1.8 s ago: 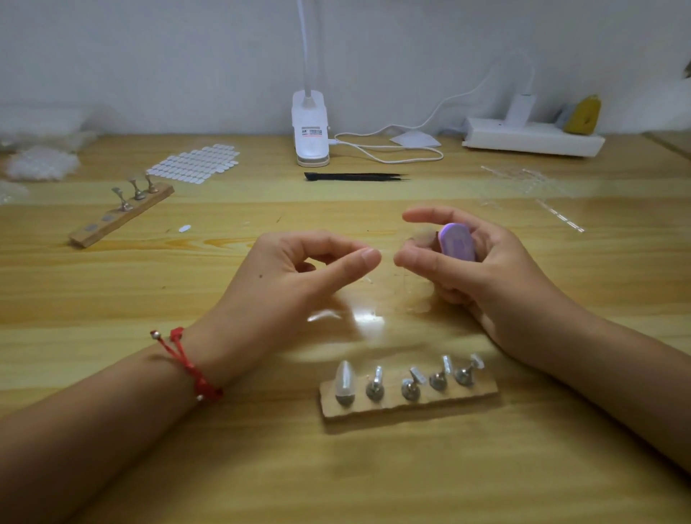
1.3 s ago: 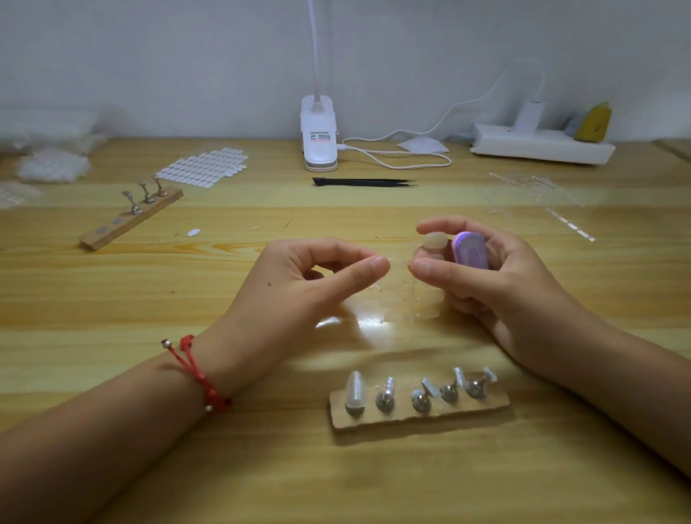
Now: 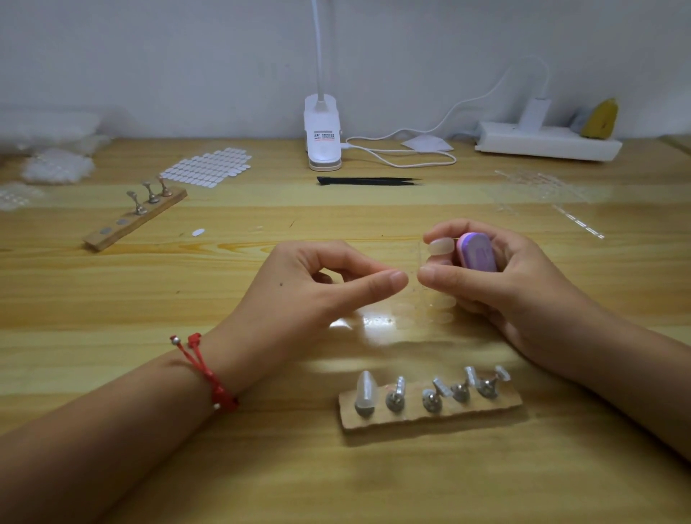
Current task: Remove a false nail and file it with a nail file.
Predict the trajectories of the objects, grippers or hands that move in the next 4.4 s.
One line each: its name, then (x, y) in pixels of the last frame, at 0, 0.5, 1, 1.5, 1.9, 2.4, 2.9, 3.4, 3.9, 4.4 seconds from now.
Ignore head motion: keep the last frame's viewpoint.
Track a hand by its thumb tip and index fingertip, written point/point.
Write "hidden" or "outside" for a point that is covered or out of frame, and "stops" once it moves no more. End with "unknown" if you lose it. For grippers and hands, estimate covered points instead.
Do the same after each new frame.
purple oval nail file: (477, 254) (472, 256) (436, 249) (411, 266) (404, 278) (407, 274) (404, 281) stops
clear strip of false nails: (419, 281) (420, 276) (381, 299) stops
clear false nail: (406, 274) (369, 236) (391, 252) (400, 268) (394, 263) (398, 267) (396, 267) (391, 263) stops
left hand: (417, 281)/(407, 284) (370, 236)/(372, 246) (389, 252)/(392, 258) (398, 266)/(400, 278) (393, 265)/(396, 276) (399, 269)/(400, 281) (394, 267)/(398, 280) (390, 262)/(394, 281) (389, 259)/(393, 276) (391, 260)/(395, 275)
right hand: (419, 283)/(422, 242) (408, 303)/(407, 250) (444, 245)/(408, 222) (431, 269)/(404, 234) (423, 275)/(396, 241) (425, 272)/(398, 238) (421, 279)/(395, 243) (418, 299)/(395, 254) stops

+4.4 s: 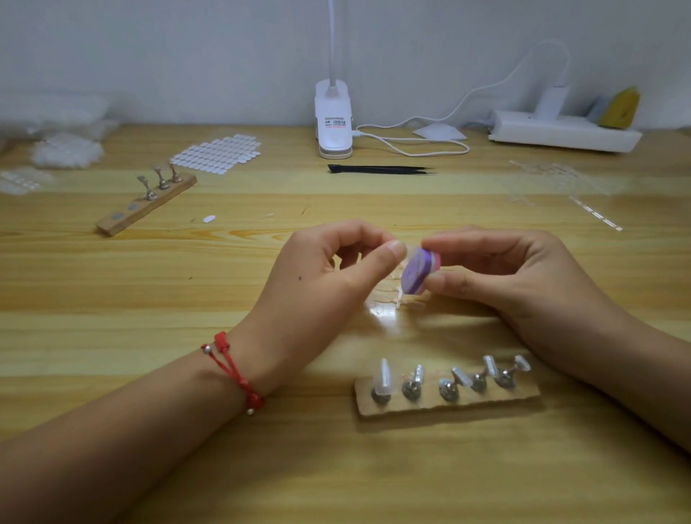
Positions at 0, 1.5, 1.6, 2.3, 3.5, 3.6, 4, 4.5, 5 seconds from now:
purple oval nail file: (419, 271) (415, 279) (419, 269) (432, 262) (436, 276) (437, 274) (439, 273) stops
clear false nail: (408, 247) (415, 254) (414, 251) (419, 260) (412, 258) (420, 270) (413, 258) (413, 260) (419, 266)
left hand: (409, 248)/(413, 263) (412, 251)/(414, 268) (411, 249)/(412, 266) (423, 259)/(413, 278) (413, 257)/(407, 274) (421, 267)/(415, 283) (413, 258)/(404, 277) (416, 261)/(411, 278) (423, 266)/(419, 278)
right hand: (440, 291)/(418, 242) (436, 306)/(417, 259) (443, 295)/(427, 246) (455, 261)/(421, 229) (452, 265)/(415, 243) (452, 263)/(413, 241) (451, 260)/(414, 241) stops

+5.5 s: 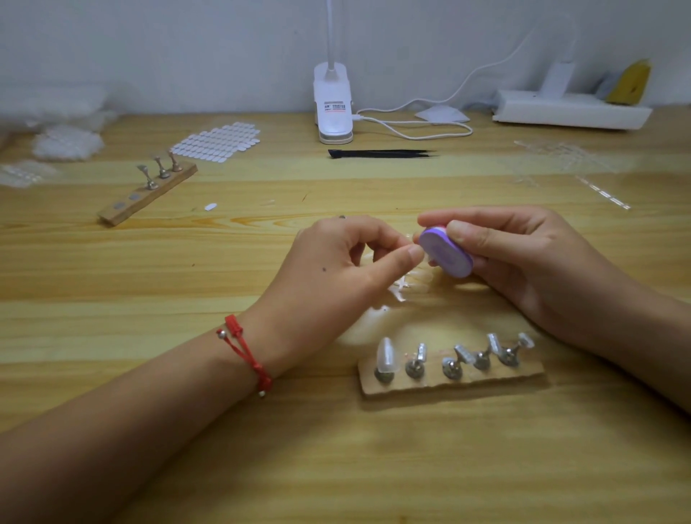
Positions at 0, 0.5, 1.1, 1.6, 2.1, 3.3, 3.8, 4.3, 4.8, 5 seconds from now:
purple oval nail file: (446, 252) (444, 255) (429, 246) (428, 247) (429, 254) (428, 251) (428, 250) (432, 240) (440, 228) (432, 245)
clear false nail: (424, 252) (432, 264) (406, 217) (412, 227) (409, 233) (418, 246) (420, 246) (419, 245) (431, 274) (420, 256)
left hand: (428, 250)/(424, 262) (434, 259)/(428, 274) (400, 215)/(402, 224) (408, 225)/(408, 237) (406, 232)/(404, 247) (419, 244)/(417, 257) (422, 245)/(417, 257) (420, 248)/(417, 261) (429, 266)/(420, 279) (419, 250)/(414, 264)
right hand: (455, 233)/(419, 225) (453, 235)/(415, 230) (452, 232)/(419, 218) (452, 232)/(419, 219) (444, 237)/(415, 215) (447, 237)/(418, 213) (448, 237)/(417, 215) (456, 228)/(426, 213) (463, 221)/(437, 206) (452, 232)/(424, 216)

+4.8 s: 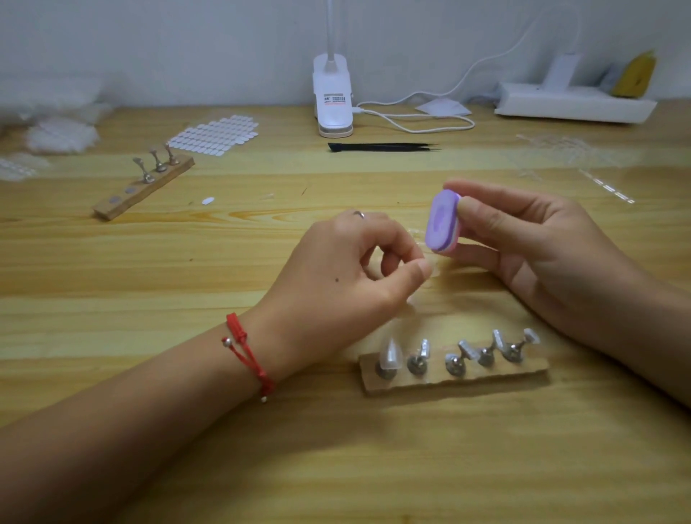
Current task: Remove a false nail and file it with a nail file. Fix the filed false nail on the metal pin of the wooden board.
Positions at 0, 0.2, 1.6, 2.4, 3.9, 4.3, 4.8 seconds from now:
purple oval nail file: (443, 221) (435, 240) (435, 237) (438, 234) (492, 238) (491, 234) (495, 247)
clear false nail: (434, 269) (423, 250) (425, 259) (421, 251) (425, 218) (439, 237) (440, 258)
left hand: (432, 260)/(422, 274) (422, 244)/(417, 259) (425, 256)/(417, 268) (420, 250)/(410, 270) (419, 217)/(422, 227) (449, 246)/(437, 252) (456, 272)/(449, 237)
right hand: (466, 215)/(440, 200) (455, 226)/(426, 210) (458, 226)/(427, 207) (467, 226)/(437, 200) (457, 213)/(442, 229) (439, 237)/(435, 253) (436, 259)/(433, 273)

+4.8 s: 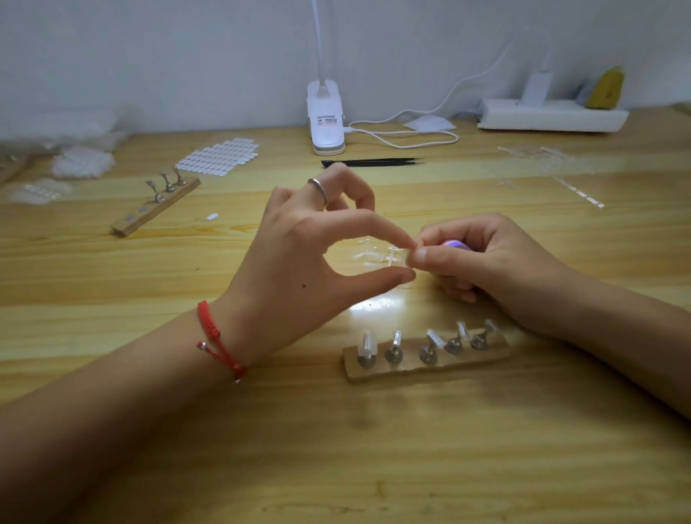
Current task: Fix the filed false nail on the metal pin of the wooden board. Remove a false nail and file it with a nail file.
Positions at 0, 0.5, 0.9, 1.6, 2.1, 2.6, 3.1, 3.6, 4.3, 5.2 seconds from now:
purple oval nail file: (456, 248) (459, 240) (461, 246) (461, 267) (463, 255) (483, 240) (473, 239) (466, 232) (462, 238) (460, 230)
clear strip of false nails: (390, 255) (390, 255) (390, 255) (390, 255) (390, 255) (390, 255) (386, 235) (417, 226) (414, 236) (382, 280)
clear false nail: (411, 259) (404, 335) (396, 332) stops
left hand: (423, 271)/(418, 241) (417, 368)/(419, 329) (415, 364)/(412, 331) (415, 360)/(409, 333) (426, 371)/(416, 317) (399, 272)/(392, 227) (409, 263)/(377, 214) (411, 237)/(399, 229) (398, 243)/(403, 246) (396, 226)/(388, 235)
right hand: (406, 260)/(405, 273) (407, 249)/(388, 235) (410, 244)/(394, 242) (415, 240)/(394, 245) (414, 232)/(398, 239) (439, 210)/(413, 216) (421, 219)/(405, 206) (414, 236)/(405, 241) (409, 248)/(410, 258) (452, 213)/(405, 201)

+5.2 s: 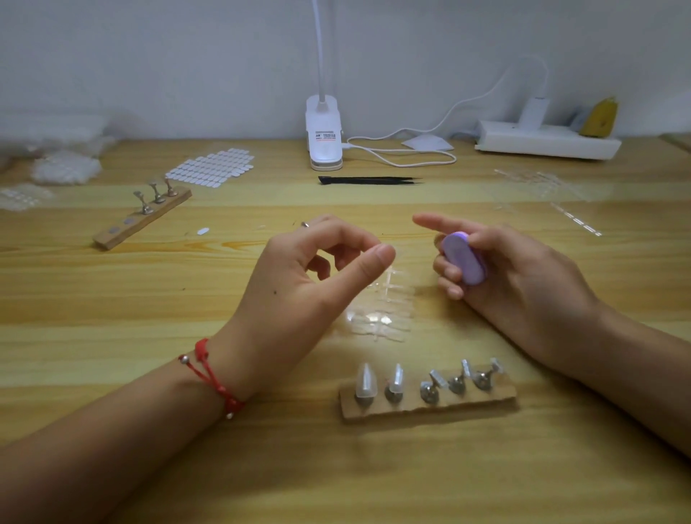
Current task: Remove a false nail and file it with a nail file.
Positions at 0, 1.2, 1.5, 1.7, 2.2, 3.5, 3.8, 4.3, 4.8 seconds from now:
purple oval nail file: (463, 258) (415, 263) (416, 262) (415, 266) (417, 260) (415, 268) (413, 273) (409, 273) (405, 280)
clear false nail: (393, 250) (402, 278) (403, 282) (404, 284) (412, 298) (411, 287) (406, 280) (391, 259) (388, 259)
left hand: (400, 256)/(391, 265) (398, 277)/(396, 289) (404, 276)/(395, 290) (406, 279)/(395, 293) (410, 287)/(402, 298) (407, 284)/(399, 295) (403, 277)/(396, 289) (391, 260)/(387, 274) (384, 261)/(380, 274)
right hand: (454, 241)/(407, 226) (428, 282)/(399, 239) (430, 275)/(399, 234) (428, 276)/(396, 234) (430, 275)/(400, 234) (430, 278)/(395, 237) (430, 283)/(394, 242) (430, 282)/(398, 244) (426, 285)/(393, 247)

